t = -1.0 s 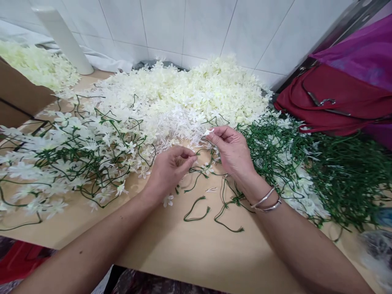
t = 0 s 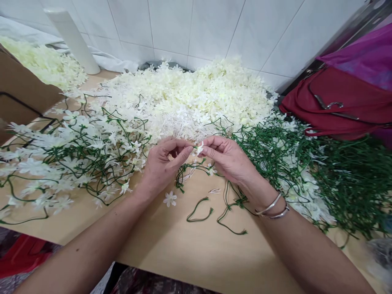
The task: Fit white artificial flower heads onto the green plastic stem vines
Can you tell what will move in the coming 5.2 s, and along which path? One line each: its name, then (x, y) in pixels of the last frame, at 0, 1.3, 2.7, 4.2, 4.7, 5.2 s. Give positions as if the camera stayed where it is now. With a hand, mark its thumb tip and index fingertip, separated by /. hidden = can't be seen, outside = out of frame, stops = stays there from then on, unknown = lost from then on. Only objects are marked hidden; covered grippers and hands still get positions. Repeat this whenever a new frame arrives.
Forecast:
white flower head: hidden hidden hidden (187, 143) (180, 146) (193, 148)
left hand: (191, 148)/(193, 149) (194, 155)/(191, 158) (192, 149)/(195, 142) (189, 144)/(190, 141) (183, 139)/(184, 139) (191, 147)/(194, 145)
right hand: (199, 148)/(201, 149) (190, 154)/(194, 156) (195, 149)/(197, 152) (198, 153)/(193, 154) (200, 152)/(196, 156) (192, 151)/(197, 154)

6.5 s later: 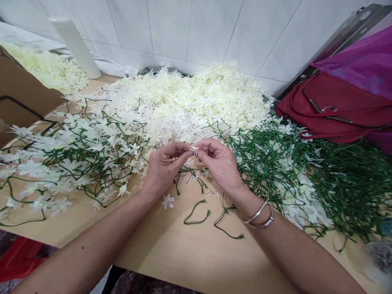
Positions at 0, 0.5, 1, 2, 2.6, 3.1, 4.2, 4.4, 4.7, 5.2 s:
white flower head: hidden hidden hidden hidden hidden (175, 188) (187, 184) (186, 186) (185, 186) hidden
green plastic stem: (178, 179) (179, 177) (177, 174) (177, 175) (177, 172) (176, 173) (179, 176) (178, 177) (179, 176) (145, 142)
white flower head: (194, 150) (192, 149) (200, 143) (198, 147) (201, 151) (199, 153) (193, 156) (192, 157) (190, 156) hidden
left hand: (192, 152)/(191, 152) (191, 150)/(190, 151) (186, 144)/(188, 135) (189, 150)/(194, 140) (188, 147)/(190, 153) (192, 150)/(193, 154) (194, 153)/(190, 161) (194, 154)/(191, 162) (194, 154)/(190, 162) (144, 131)/(164, 122)
right hand: (194, 149)/(194, 147) (194, 150)/(194, 149) (203, 143)/(203, 141) (198, 145)/(200, 143) (200, 150)/(202, 150) (198, 154)/(199, 154) (189, 156)/(194, 159) (188, 156)/(193, 159) (188, 156)/(192, 158) (200, 141)/(199, 145)

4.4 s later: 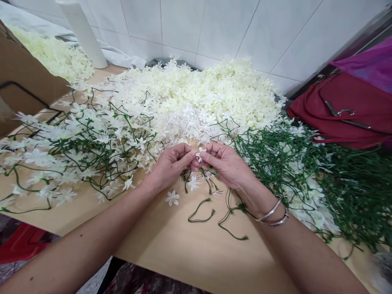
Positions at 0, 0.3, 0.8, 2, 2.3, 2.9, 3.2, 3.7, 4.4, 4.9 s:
green plastic stem: (186, 174) (186, 174) (153, 136) (134, 136) (131, 140) (131, 133) (127, 141) (114, 144) hidden hidden
left hand: (204, 152)/(198, 159) (203, 152)/(198, 160) (151, 125)/(173, 117) (131, 113)/(157, 114) (131, 115)/(143, 144) (138, 116)/(140, 133) (130, 111)/(136, 139) (132, 120)/(131, 131) (130, 112)/(89, 68) (205, 139)/(211, 136)
right hand: (197, 154)/(201, 156) (197, 153)/(201, 155) (211, 138)/(208, 143) (212, 139)/(214, 142) (218, 135)/(220, 138) (216, 137)/(219, 140) (216, 136)/(218, 140) (216, 136)/(218, 140) (215, 137)/(216, 141) (205, 146)/(207, 151)

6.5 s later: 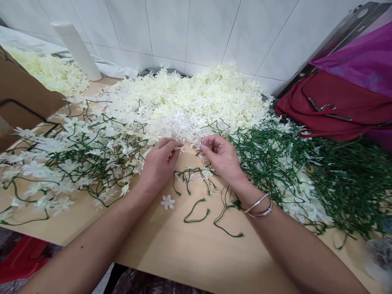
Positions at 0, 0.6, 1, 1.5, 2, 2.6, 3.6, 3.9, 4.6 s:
white flower head: (180, 148) (184, 146) (189, 147) (189, 149) (190, 148) (191, 149) (191, 148) (194, 150) (204, 142)
left hand: (180, 148)/(185, 147) (183, 146)/(180, 147) (193, 147)/(187, 149) (194, 148)/(188, 151) (194, 148)/(189, 151) (193, 147)/(189, 152) (193, 149)/(190, 151) (193, 153)/(192, 153) (190, 160)/(193, 158)
right hand: (199, 145)/(201, 144) (198, 144)/(199, 143) (193, 149)/(193, 151) (195, 149)/(192, 153) (195, 149)/(194, 153) (198, 149)/(193, 152) (193, 150)/(194, 151) (197, 150)/(195, 148) (206, 143)/(207, 142)

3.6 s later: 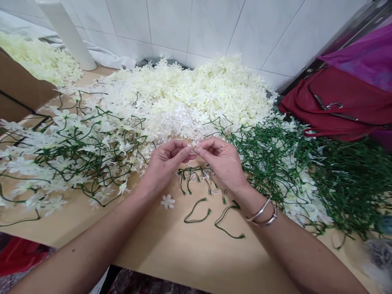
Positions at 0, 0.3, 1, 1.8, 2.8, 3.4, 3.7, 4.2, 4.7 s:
white flower head: (193, 146) (196, 148) (206, 140) (206, 139) (199, 150) (190, 178) (188, 186) (237, 185) (224, 226)
green plastic stem: (181, 180) (181, 180) (181, 180) (191, 176) (182, 142) (169, 133) (172, 153) (189, 160) (198, 210)
left hand: (196, 147)/(192, 149) (195, 152)/(194, 151) (192, 158)/(195, 156) (195, 164)/(195, 165) (185, 144)/(186, 141) (176, 138)/(174, 121) (174, 139)/(180, 129) (198, 156)/(202, 144) (199, 208)/(205, 197)
right hand: (195, 148)/(196, 149) (199, 148)/(197, 146) (209, 140)/(210, 140) (207, 141)/(207, 140) (197, 150)/(200, 151) (189, 176)/(191, 176) (187, 184)/(188, 182) (234, 181)/(234, 184) (225, 221)/(227, 225)

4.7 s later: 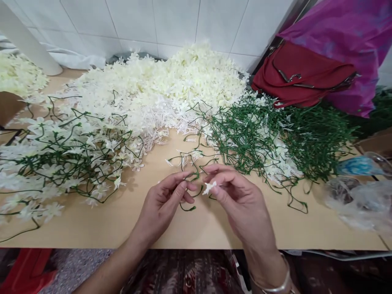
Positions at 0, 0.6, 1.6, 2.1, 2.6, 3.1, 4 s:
white flower head: (209, 188) (201, 185) (196, 188) (194, 190) (193, 191) (181, 171) (181, 164)
green plastic stem: (189, 184) (184, 193) (183, 196) (182, 197) (182, 197) (171, 199) hidden
left hand: (189, 182)/(194, 173) (186, 183)/(189, 184) (188, 187)/(191, 189) (188, 188)/(190, 193) (190, 188)/(192, 192) (172, 175)/(174, 177) (179, 179)/(182, 165)
right hand: (210, 184)/(212, 187) (199, 185)/(200, 184) (195, 186)/(196, 185) (193, 187)/(195, 189) (193, 187)/(196, 189) (206, 183)/(207, 172) (190, 164)/(189, 163)

